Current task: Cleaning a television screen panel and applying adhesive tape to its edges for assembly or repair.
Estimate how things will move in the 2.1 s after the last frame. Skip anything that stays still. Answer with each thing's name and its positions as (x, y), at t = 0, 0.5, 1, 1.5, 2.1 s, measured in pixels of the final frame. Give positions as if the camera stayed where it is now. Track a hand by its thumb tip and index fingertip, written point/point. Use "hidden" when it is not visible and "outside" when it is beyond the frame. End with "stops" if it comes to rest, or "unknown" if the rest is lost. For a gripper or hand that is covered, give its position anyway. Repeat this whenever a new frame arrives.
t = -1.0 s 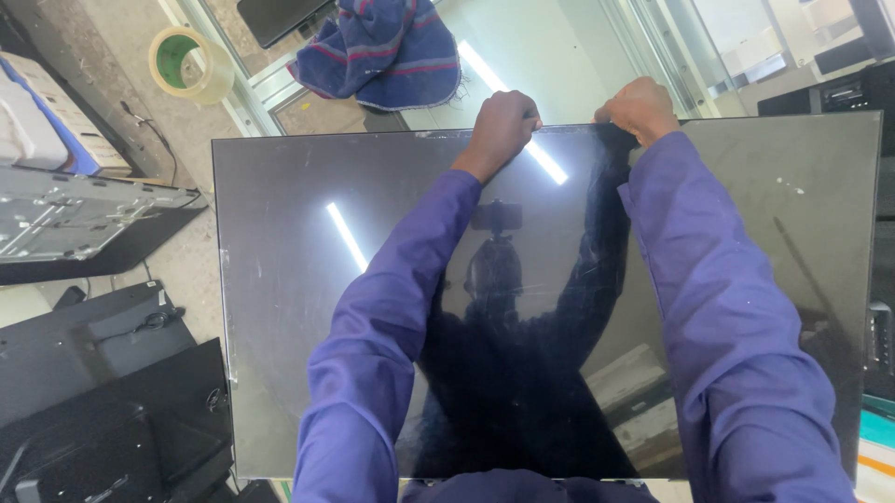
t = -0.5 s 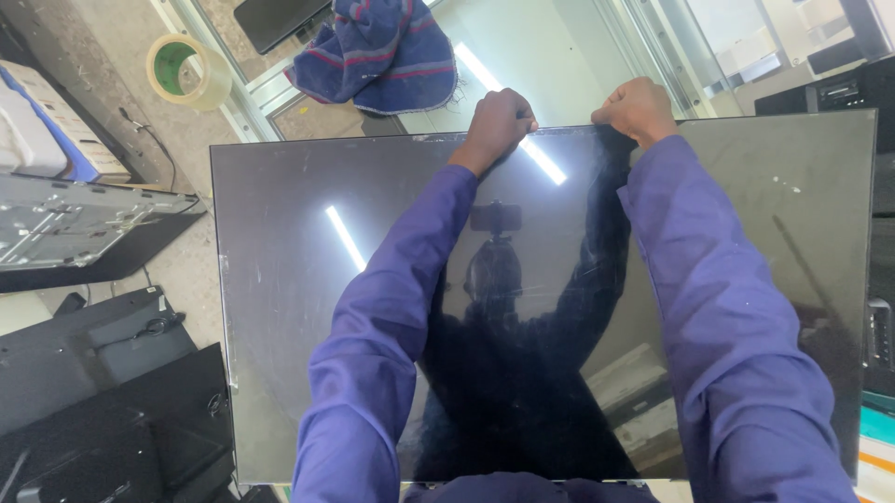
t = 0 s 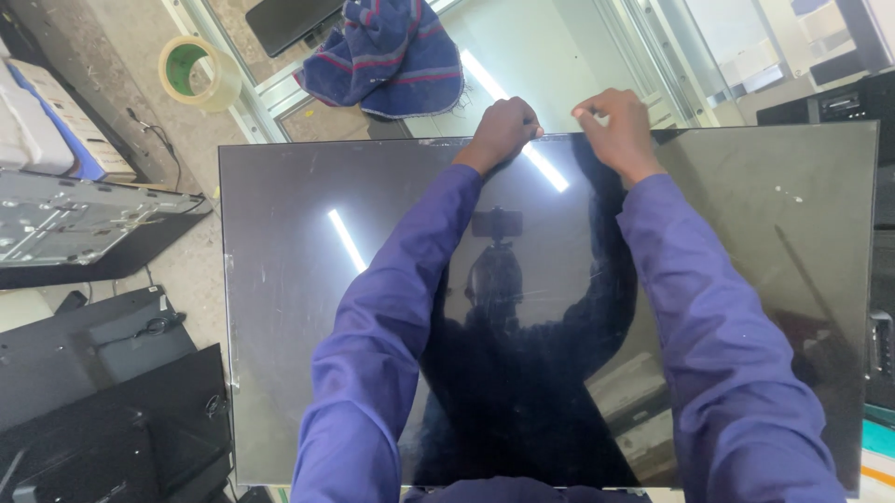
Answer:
strip of clear adhesive tape: (561, 134) (540, 132) (525, 135) (519, 133) (528, 132)
left hand: (541, 133)/(531, 138) (538, 128)/(529, 135) (509, 130)/(490, 136) (493, 128)/(475, 136) (483, 129)/(445, 141)
right hand: (574, 109)/(571, 116) (542, 127)/(548, 129) (541, 129)/(552, 130) (541, 126)/(556, 130) (572, 125)/(582, 132)

